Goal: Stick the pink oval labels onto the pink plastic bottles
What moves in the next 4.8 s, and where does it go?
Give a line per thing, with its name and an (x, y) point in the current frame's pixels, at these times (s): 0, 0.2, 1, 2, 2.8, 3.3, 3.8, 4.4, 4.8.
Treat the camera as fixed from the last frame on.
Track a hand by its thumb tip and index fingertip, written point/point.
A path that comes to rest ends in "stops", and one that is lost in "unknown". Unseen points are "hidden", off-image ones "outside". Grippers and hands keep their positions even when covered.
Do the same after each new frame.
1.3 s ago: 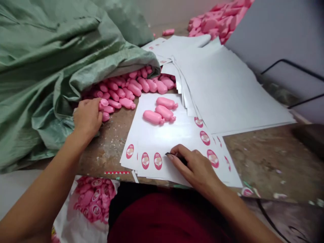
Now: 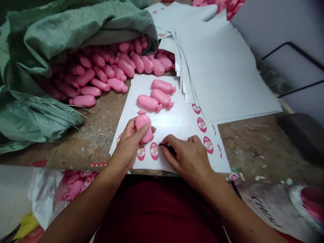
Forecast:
pink plastic bottle: (144, 128) (145, 128) (156, 143) (156, 146) hidden hidden hidden hidden hidden
small black pointed tool: (168, 148) (167, 148) hidden (183, 137) (159, 148) stops
left hand: (150, 123)/(146, 119) (151, 124)/(147, 120) (146, 120)/(161, 125) (170, 151)/(162, 130) (90, 101)/(94, 101) (138, 138)/(142, 126) (144, 128)/(139, 120) stops
right hand: (162, 144)/(164, 145) (158, 145)/(162, 147) (164, 139)/(169, 146) (171, 135)/(175, 140) (154, 148)/(154, 151) (153, 146)/(153, 148) stops

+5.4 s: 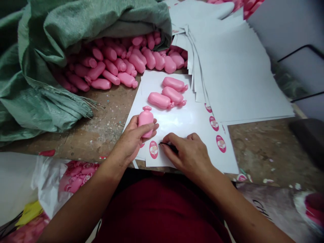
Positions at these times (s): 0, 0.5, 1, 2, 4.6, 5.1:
pink plastic bottle: (146, 122) (145, 123) (160, 137) (164, 139) hidden hidden
pink oval label: (153, 149) (157, 148) (166, 146) (167, 142) hidden hidden
small black pointed tool: (170, 146) (181, 148) (190, 139) (195, 135) hidden hidden
left hand: (156, 124)/(149, 117) (154, 123)/(149, 116) (152, 117)/(166, 121) (178, 145)/(170, 126) (89, 161)/(93, 159) unknown
right hand: (163, 143)/(164, 144) (160, 145)/(172, 151) (172, 138)/(179, 145) (179, 133)/(181, 133) unknown

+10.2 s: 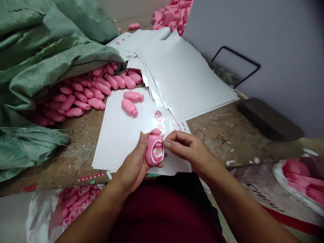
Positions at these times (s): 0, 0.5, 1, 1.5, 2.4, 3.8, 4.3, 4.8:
pink plastic bottle: (154, 148) (155, 147) (145, 142) (143, 141) (151, 146) (151, 145) (155, 149) hidden
pink oval label: (157, 152) (158, 152) (160, 150) (162, 145) (153, 148) (154, 147) (156, 152) hidden
left hand: (145, 129)/(162, 134) (151, 135)/(159, 134) (163, 146)/(151, 131) (157, 141)/(148, 131) (137, 130)/(155, 130) (158, 142)/(158, 131) (169, 165)/(160, 135) (78, 206)/(85, 182)
right hand: (162, 142)/(167, 148) (162, 141)/(168, 148) (167, 142)/(167, 144) (167, 143)/(170, 150) (157, 143)/(161, 148) (158, 144)/(160, 146) (154, 147)/(160, 135) (161, 142)/(163, 138)

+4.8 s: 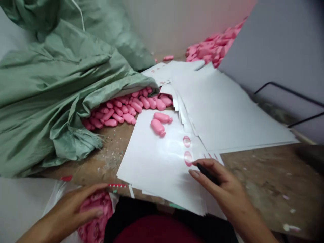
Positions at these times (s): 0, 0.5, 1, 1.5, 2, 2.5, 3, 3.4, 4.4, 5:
pink plastic bottle: (158, 128) (161, 126) (180, 140) (180, 141) (176, 140) (182, 150) (184, 163) (183, 164) (184, 164) hidden
pink oval label: (188, 159) (188, 159) (188, 159) (188, 159) (188, 159) (199, 164) (188, 168) (187, 167) (187, 168) hidden
small black pointed tool: (207, 173) (217, 169) (208, 157) (205, 156) (204, 157) hidden hidden hidden (207, 164) (202, 160)
left hand: (105, 206)/(111, 185) (163, 124)/(169, 123) (188, 137)/(190, 138) (187, 137)/(190, 138) (178, 132)/(181, 132) (186, 138)/(190, 138) (178, 141)/(192, 148) (178, 143)/(191, 149) (201, 175)/(192, 153) (107, 196)/(111, 184)
right hand: (192, 170)/(193, 166) (208, 163)/(201, 162) (202, 153)/(199, 155) (199, 152)/(197, 155) (196, 152)/(199, 155) (208, 155)/(206, 161) (196, 160)/(198, 169) (195, 160)/(197, 168) (194, 161)/(198, 157) (202, 157)/(201, 162)

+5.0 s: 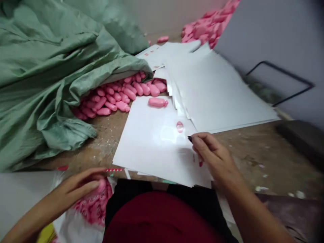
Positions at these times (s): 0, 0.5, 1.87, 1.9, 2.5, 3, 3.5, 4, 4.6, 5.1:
pink plastic bottle: (158, 103) (158, 103) (158, 103) (158, 103) (158, 103) (158, 103) (160, 102) (167, 145) (167, 146) (170, 146)
pink oval label: (180, 127) (180, 127) (180, 127) (180, 127) (180, 127) (184, 127) (192, 131) (172, 153) (168, 152) (171, 150)
small black pointed tool: (191, 139) (196, 126) (194, 129) (194, 129) (208, 127) (204, 128) (200, 139) (194, 153) (191, 151) (190, 146)
left hand: (103, 179)/(107, 170) (183, 133)/(188, 125) (179, 143)/(182, 128) (179, 143)/(183, 127) (178, 143)/(182, 119) (179, 144)/(181, 119) (157, 106)/(165, 100) (160, 130)/(168, 133) (154, 129)/(171, 133) (182, 156)/(173, 135)
right hand: (192, 137)/(191, 142) (192, 124)/(189, 126) (189, 127)/(187, 129) (189, 127)/(187, 130) (192, 122)/(200, 129) (188, 123)/(196, 130) (196, 126)/(202, 136) (178, 148)/(180, 153) (173, 145)/(175, 151) (177, 143)/(180, 142)

